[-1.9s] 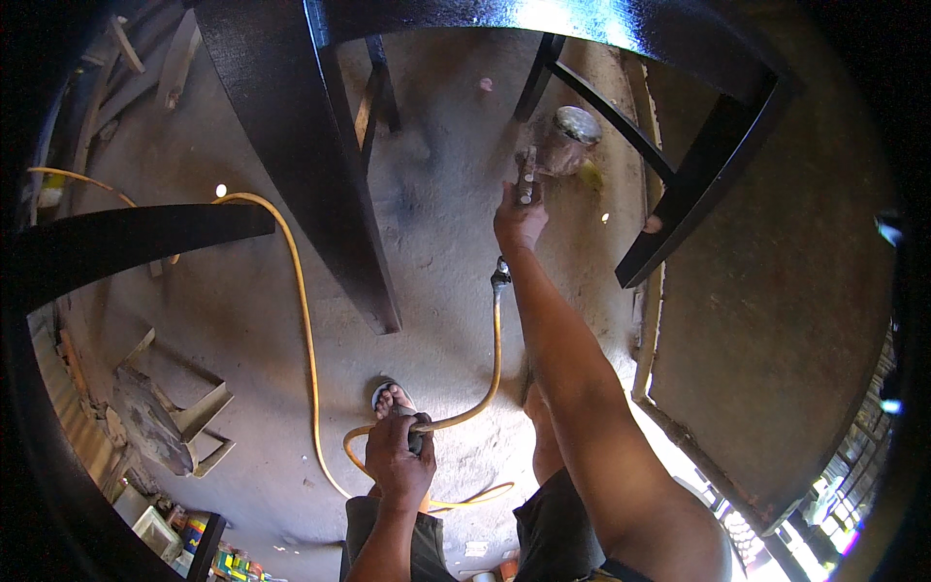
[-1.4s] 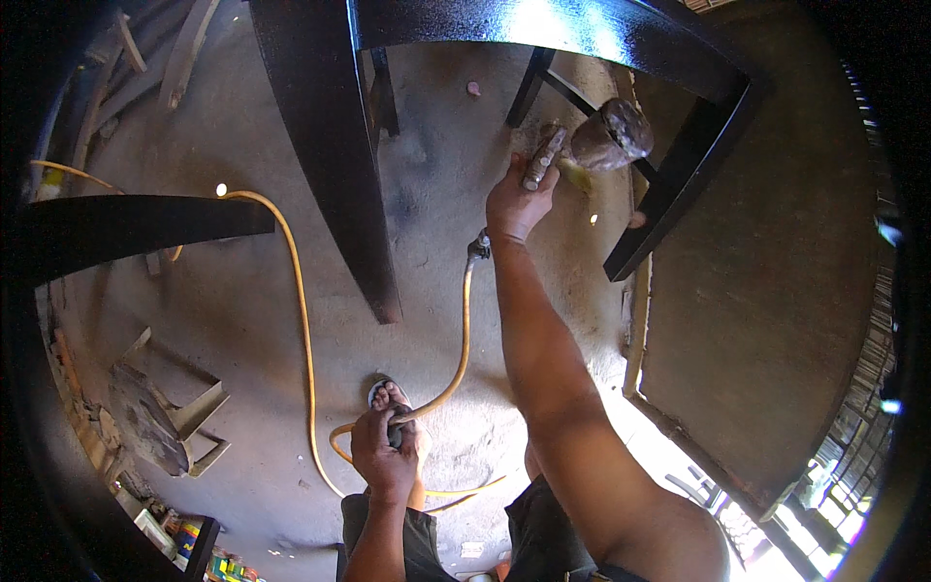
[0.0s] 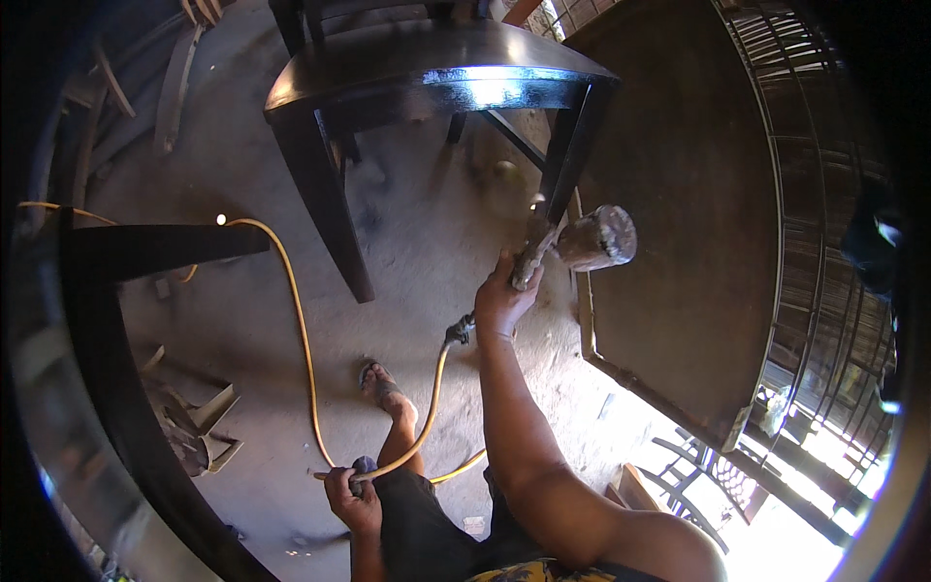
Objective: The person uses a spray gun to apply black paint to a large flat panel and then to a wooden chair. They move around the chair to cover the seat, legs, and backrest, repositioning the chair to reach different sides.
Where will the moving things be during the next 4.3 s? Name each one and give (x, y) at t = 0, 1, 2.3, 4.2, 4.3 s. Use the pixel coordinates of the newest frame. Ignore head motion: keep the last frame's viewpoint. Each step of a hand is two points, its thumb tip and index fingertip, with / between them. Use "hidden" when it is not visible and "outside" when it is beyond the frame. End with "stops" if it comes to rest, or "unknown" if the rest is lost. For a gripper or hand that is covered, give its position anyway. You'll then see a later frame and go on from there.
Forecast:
metal spray gun with paint cup: (567, 244) (846, 220) (788, 296) (820, 438) (820, 439)
yellow air hose: (393, 466) outside (730, 396) outside outside
small gray rag: (362, 473) outside outside hidden hidden
left hand: (364, 479)/(353, 472) (415, 571)/(412, 560) outside unknown
right hand: (505, 251)/(516, 259) (822, 302)/(805, 304) (777, 399)/(778, 340) (791, 489)/(783, 451) (789, 491)/(782, 451)

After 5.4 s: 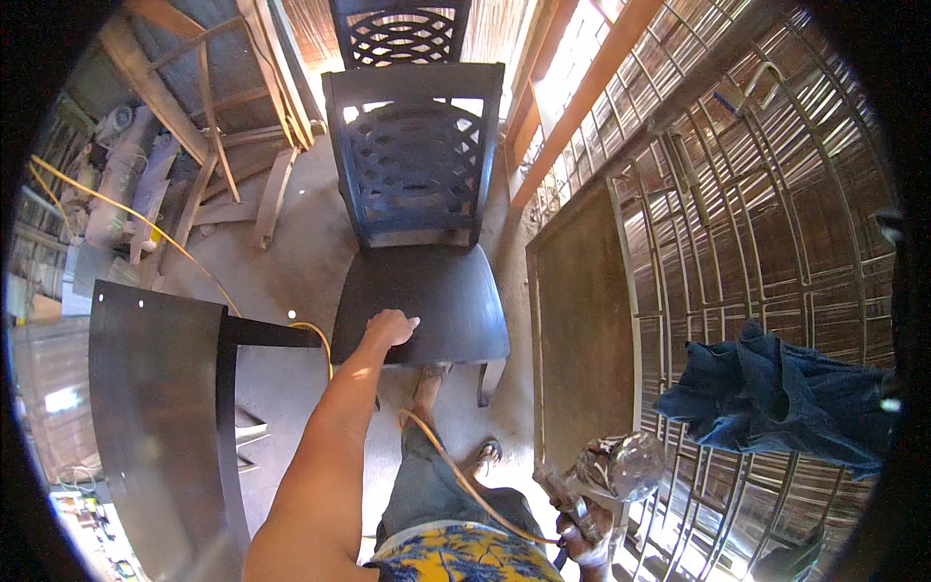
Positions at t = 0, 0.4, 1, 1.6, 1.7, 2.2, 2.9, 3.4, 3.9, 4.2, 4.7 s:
metal spray gun with paint cup: (596, 487) (593, 490) (560, 462) (556, 447) (559, 449) (562, 447) (592, 488) (602, 504) (544, 504) (549, 505) (565, 481)
black lattice-back wooden chair: (419, 262) (422, 287) (407, 294) (395, 282) (400, 274) (408, 260) (393, 293) (367, 332) (361, 317) (355, 328) (348, 327)
yellow air hose: (460, 477) (444, 502) (439, 502) (435, 502) (435, 498) (439, 499) (462, 536) (456, 549) (397, 535) (398, 538) (410, 527)
left hand: (417, 317)/(397, 311) (427, 141)/(423, 99) (329, 145)/(302, 139) (276, 155)/(252, 149) (279, 149)/(254, 145) (278, 174)/(251, 179) (259, 291)/(250, 265) (228, 345)/(225, 323) (346, 371)/(324, 355) (340, 375)/(318, 357) (295, 335)/(282, 319)
right hand: (559, 522)/(559, 502) (553, 524)/(551, 507) (525, 510)/(522, 495) (522, 504)/(519, 488) (522, 504)/(520, 489) (524, 506)/(522, 486) (552, 544)/(543, 526) (558, 556)/(553, 537) (507, 553)/(504, 537) (507, 556)/(506, 537) (526, 530)/(522, 515)

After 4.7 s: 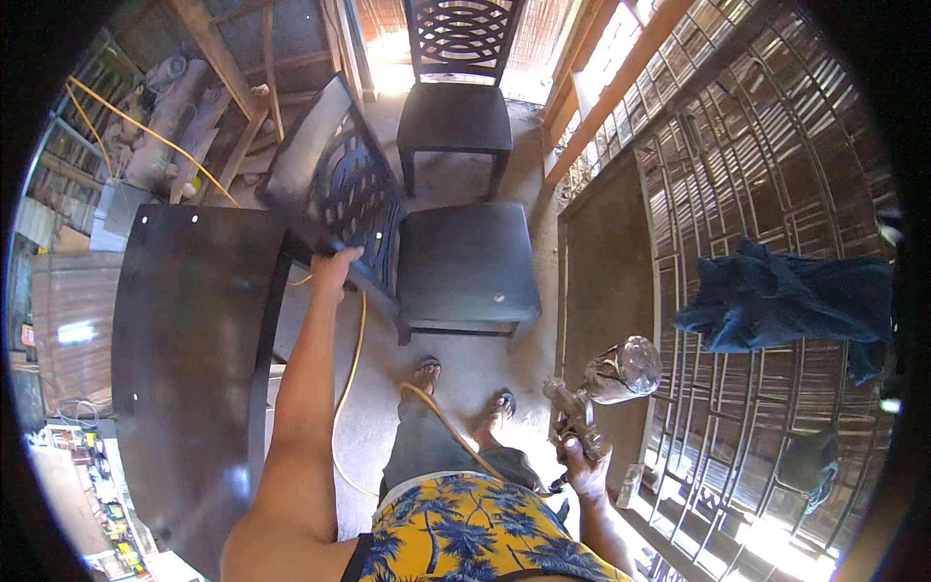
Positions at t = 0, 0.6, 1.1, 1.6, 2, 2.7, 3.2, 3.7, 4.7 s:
metal spray gun with paint cup: (601, 390) (516, 358) (534, 337) (587, 289) (562, 282) (476, 271) (549, 268) (547, 265) (439, 266)
black lattice-back wooden chair: (407, 255) (432, 218) stops
yellow air hose: (455, 434) (398, 401) (393, 403) (442, 386) (442, 391) (421, 418) (408, 432) (400, 438) (361, 432)
left hand: (361, 253)/(347, 241) (377, 149)/(366, 153) (385, 153)/(373, 156) (364, 408)/(348, 393) (364, 441)/(348, 427) (418, 440)/(424, 414) (386, 434)/(382, 423) (366, 427)/(363, 425) (334, 403)/(332, 397)
right hand: (567, 435)/(560, 426) (471, 401)/(476, 393) (488, 375)/(487, 369) (546, 310)/(551, 317) (522, 301)/(534, 305) (448, 304)/(458, 307) (512, 288)/(521, 293) (507, 290)/(516, 296) (411, 300)/(423, 304)

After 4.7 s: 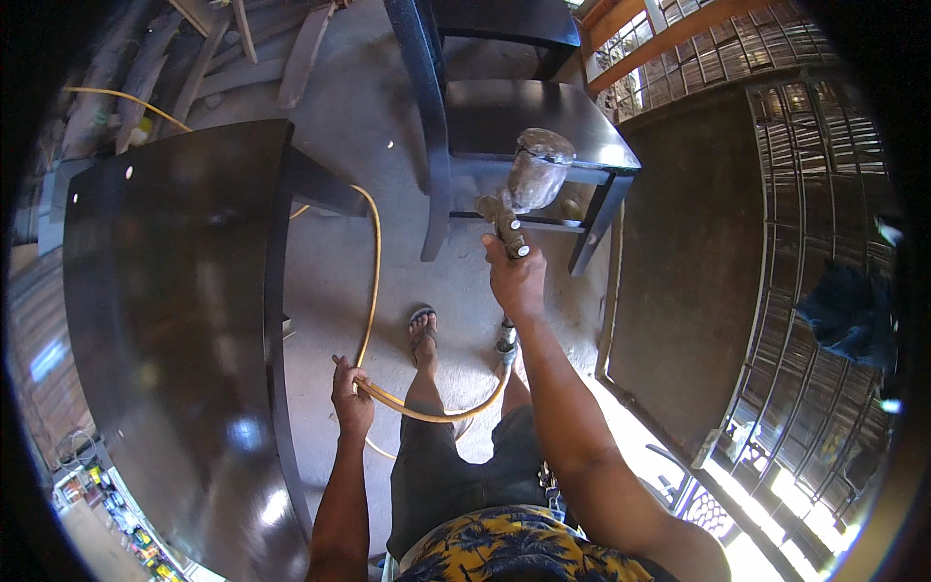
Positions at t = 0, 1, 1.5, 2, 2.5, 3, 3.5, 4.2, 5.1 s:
metal spray gun with paint cup: (524, 189) (657, 227) (584, 204) (538, 201) (649, 234) (546, 203) (494, 183) (471, 246) (476, 217)
yellow air hose: (407, 412) (426, 395) (419, 410) (409, 418) (423, 402) (420, 420) (417, 409) (416, 427) (407, 427)
left hand: (365, 378)/(361, 372) (390, 377)/(385, 369) (384, 386)/(379, 377) (372, 394)/(368, 385) (391, 384)/(386, 374) (385, 397)/(380, 385) (387, 399)/(379, 387) (388, 413)/(385, 403) (382, 416)/(377, 405)
right hand: (484, 238)/(498, 242) (605, 238)/(612, 243) (538, 241)/(546, 244) (499, 242)/(512, 246) (598, 248)/(605, 251) (509, 249)/(520, 252) (465, 235)/(483, 239) (450, 285)/(466, 288) (447, 263)/(463, 269)

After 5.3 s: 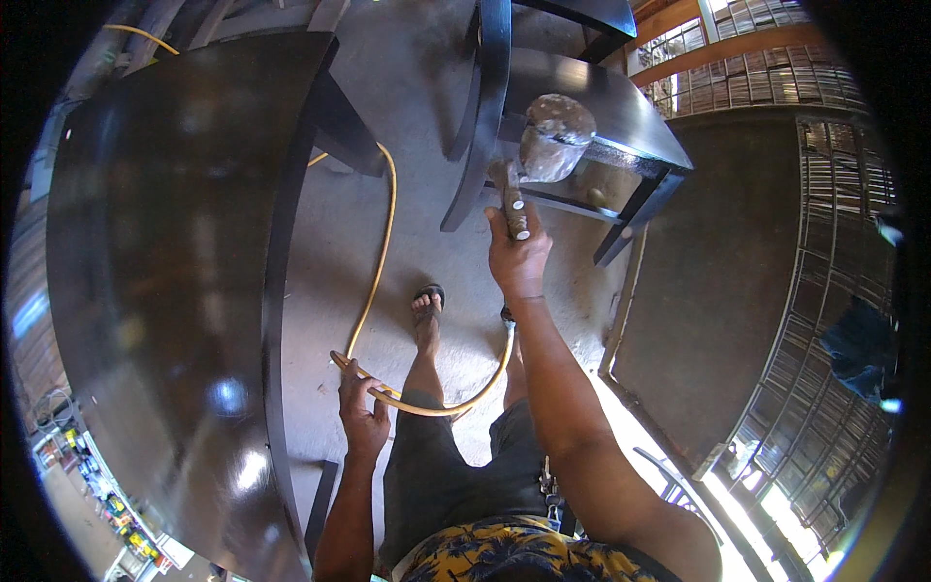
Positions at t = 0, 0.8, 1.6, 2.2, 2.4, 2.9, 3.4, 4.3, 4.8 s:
metal spray gun with paint cup: (538, 157) (525, 202) (585, 212) (642, 250) (604, 243) (677, 253) (706, 243) (629, 288) (660, 272)
yellow air hose: (410, 409) (415, 415) (427, 415) (427, 411) (432, 414) (461, 401) (474, 391) (472, 401) (486, 402)
left hand: (381, 394)/(375, 383) (394, 399)/(389, 389) (404, 391)/(398, 381) (410, 393)/(405, 378) (414, 393)/(411, 377) (441, 384)/(441, 366) (459, 382)/(459, 366) (461, 398)/(468, 379) (474, 397)/(479, 379)
right hand: (490, 210)/(509, 214) (491, 240)/(506, 247) (545, 240)/(562, 242) (596, 260)/(605, 267) (566, 271)/(566, 277) (637, 269)/(640, 271) (659, 263)/(663, 268) (596, 302)/(602, 305) (626, 288)/(630, 292)

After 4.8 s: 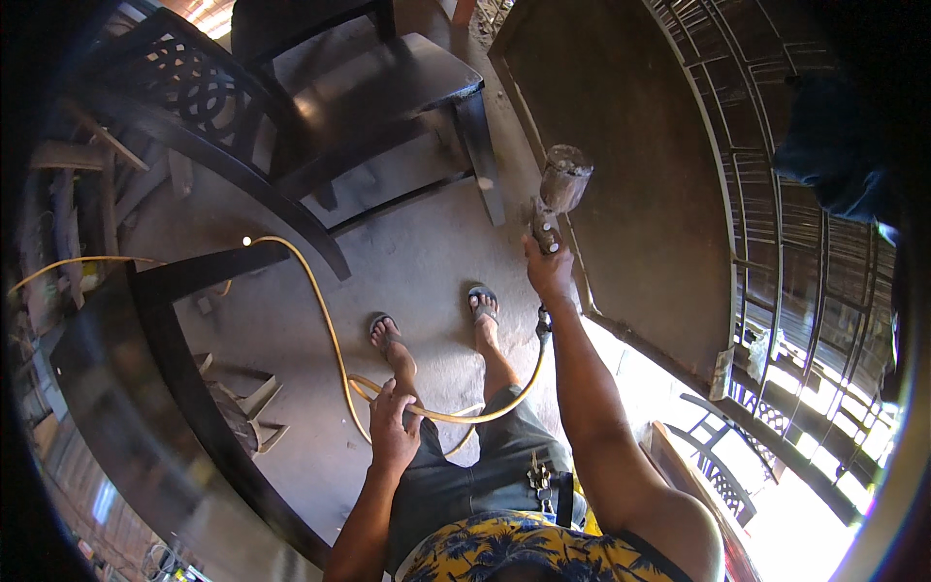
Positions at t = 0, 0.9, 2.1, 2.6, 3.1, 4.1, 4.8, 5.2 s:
metal spray gun with paint cup: (556, 196) (555, 147) (527, 225) (496, 159) (511, 213) (413, 168) (377, 267) (330, 183)
yellow air hose: (431, 416) (437, 407) (406, 425) (364, 421) (366, 432) (407, 462) (409, 477) (403, 464)
left hand: (420, 415)/(410, 400) (424, 408)/(414, 394) (390, 421)/(381, 409) (351, 429)/(335, 418) (358, 437)/(343, 428) (399, 464)/(382, 457) (396, 481)/(385, 476) (393, 469)/(379, 462)
right hand: (523, 237)/(536, 235) (520, 201)/(533, 200) (492, 257)/(510, 251) (440, 194)/(457, 197) (463, 232)/(479, 241) (392, 229)/(409, 223) (373, 308)/(389, 298) (325, 243)/(347, 236)

